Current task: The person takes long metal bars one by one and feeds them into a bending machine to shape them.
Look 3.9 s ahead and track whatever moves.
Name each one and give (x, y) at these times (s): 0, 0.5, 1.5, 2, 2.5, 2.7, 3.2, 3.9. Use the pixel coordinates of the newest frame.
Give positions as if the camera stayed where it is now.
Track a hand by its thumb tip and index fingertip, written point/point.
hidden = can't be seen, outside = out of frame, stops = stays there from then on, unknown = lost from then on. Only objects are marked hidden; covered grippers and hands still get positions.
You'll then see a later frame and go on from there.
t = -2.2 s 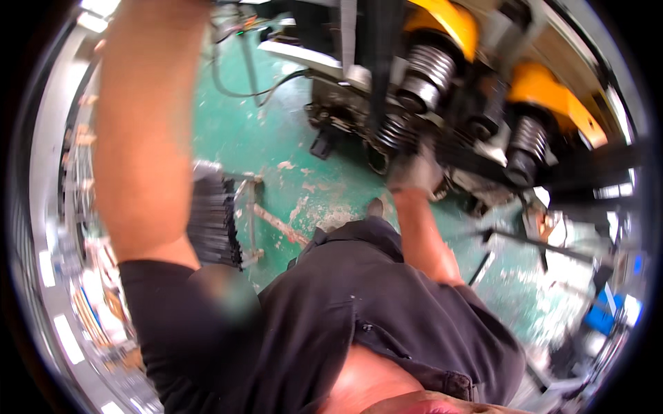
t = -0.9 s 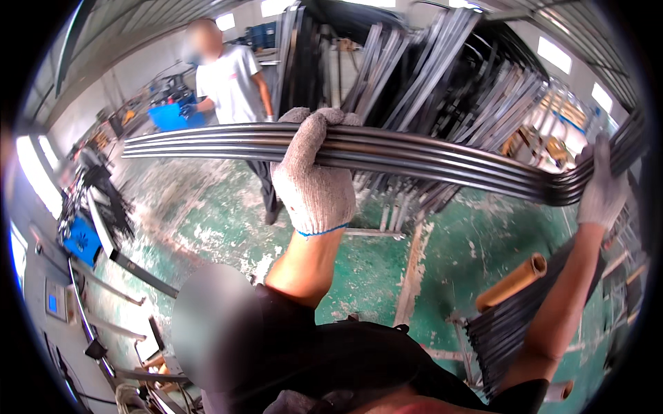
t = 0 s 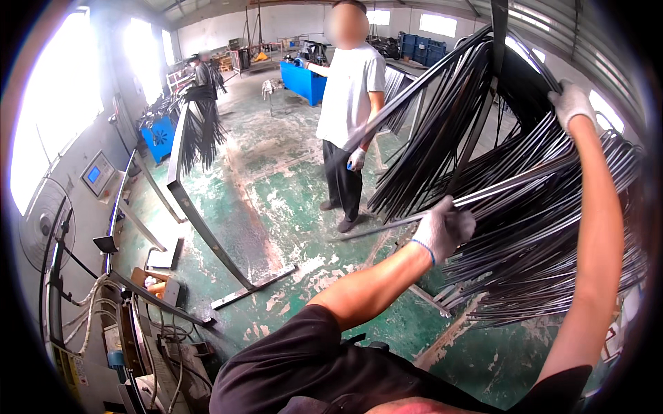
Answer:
bundle of black metal bars: (539, 171) (553, 85) hidden hidden hidden hidden hidden hidden
left hand: (458, 201)/(466, 212) (384, 208)/(385, 211) (294, 274)/(295, 276) (334, 246)/(333, 244) (329, 237)/(328, 237) (335, 259)/(335, 256) (318, 298)/(316, 297) (372, 152)/(373, 148)

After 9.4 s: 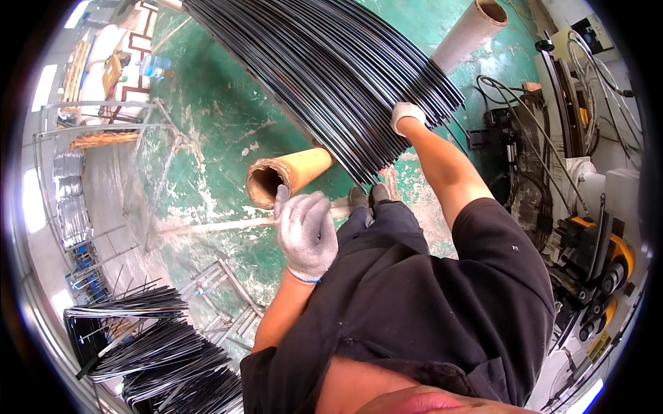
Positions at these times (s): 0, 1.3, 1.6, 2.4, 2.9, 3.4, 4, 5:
bundle of black metal bars: (383, 98) (432, 213) (524, 262) (588, 252) (597, 233) (595, 236) (592, 239) (577, 224)
left hand: (324, 210)/(328, 204) (406, 137)/(414, 136) (556, 177)/(554, 180) (609, 130)/(610, 137) (604, 109)/(600, 121) (607, 139)/(607, 149) (607, 136)/(608, 150) (598, 104)/(601, 115)
right hand: (402, 122)/(403, 117) (473, 321)/(475, 323) (512, 327)/(516, 323) (566, 312)/(567, 308) (588, 295)/(582, 292) (586, 279)/(584, 277) (581, 274)/(580, 268) (553, 294)/(547, 287)

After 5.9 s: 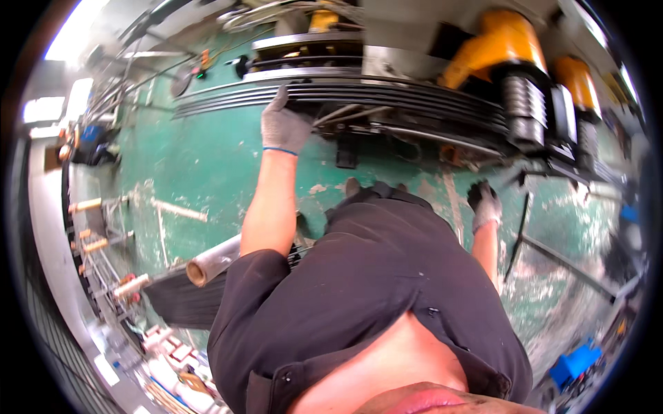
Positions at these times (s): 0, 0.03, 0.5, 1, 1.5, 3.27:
bundle of black metal bars: (435, 103) (432, 99) (403, 92) (396, 91) (393, 90) (479, 111)
left hand: (280, 86)/(298, 73) (271, 87)/(289, 73) (176, 110)/(187, 101) (181, 110)/(185, 103) (172, 104)/(184, 94) (370, 125)/(381, 121)
right hand: (484, 184)/(480, 183) (483, 186)/(479, 186) (458, 213)/(456, 218) (456, 206)/(455, 209) (454, 207)/(452, 211) (482, 226)/(481, 231)

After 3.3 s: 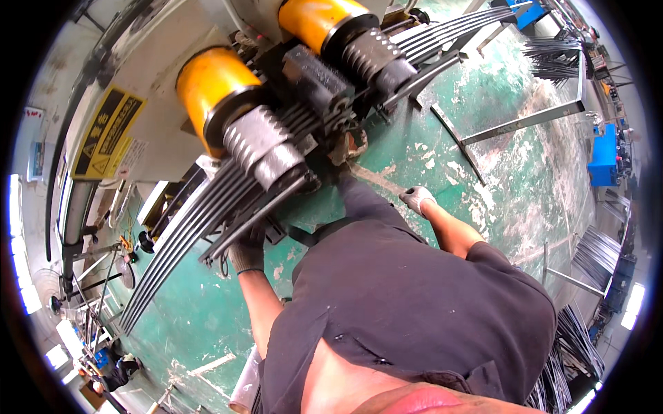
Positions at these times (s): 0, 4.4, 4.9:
right hand: (401, 194)/(406, 195) (268, 133)/(266, 129) (266, 130)/(265, 126)

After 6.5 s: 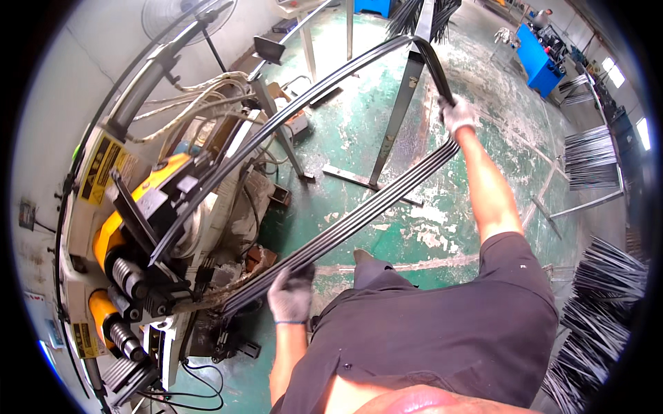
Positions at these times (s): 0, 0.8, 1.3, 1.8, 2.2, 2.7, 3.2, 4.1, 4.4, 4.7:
left hand: (284, 271)/(291, 259) (330, 252)/(329, 250) (311, 397)/(308, 396) outside outside outside outside outside outside outside
right hand: (438, 98)/(439, 102) (437, 34)/(441, 28) (271, 234)/(266, 223) (305, 398)/(293, 394) outside outside outside outside outside (302, 409)/(295, 404)

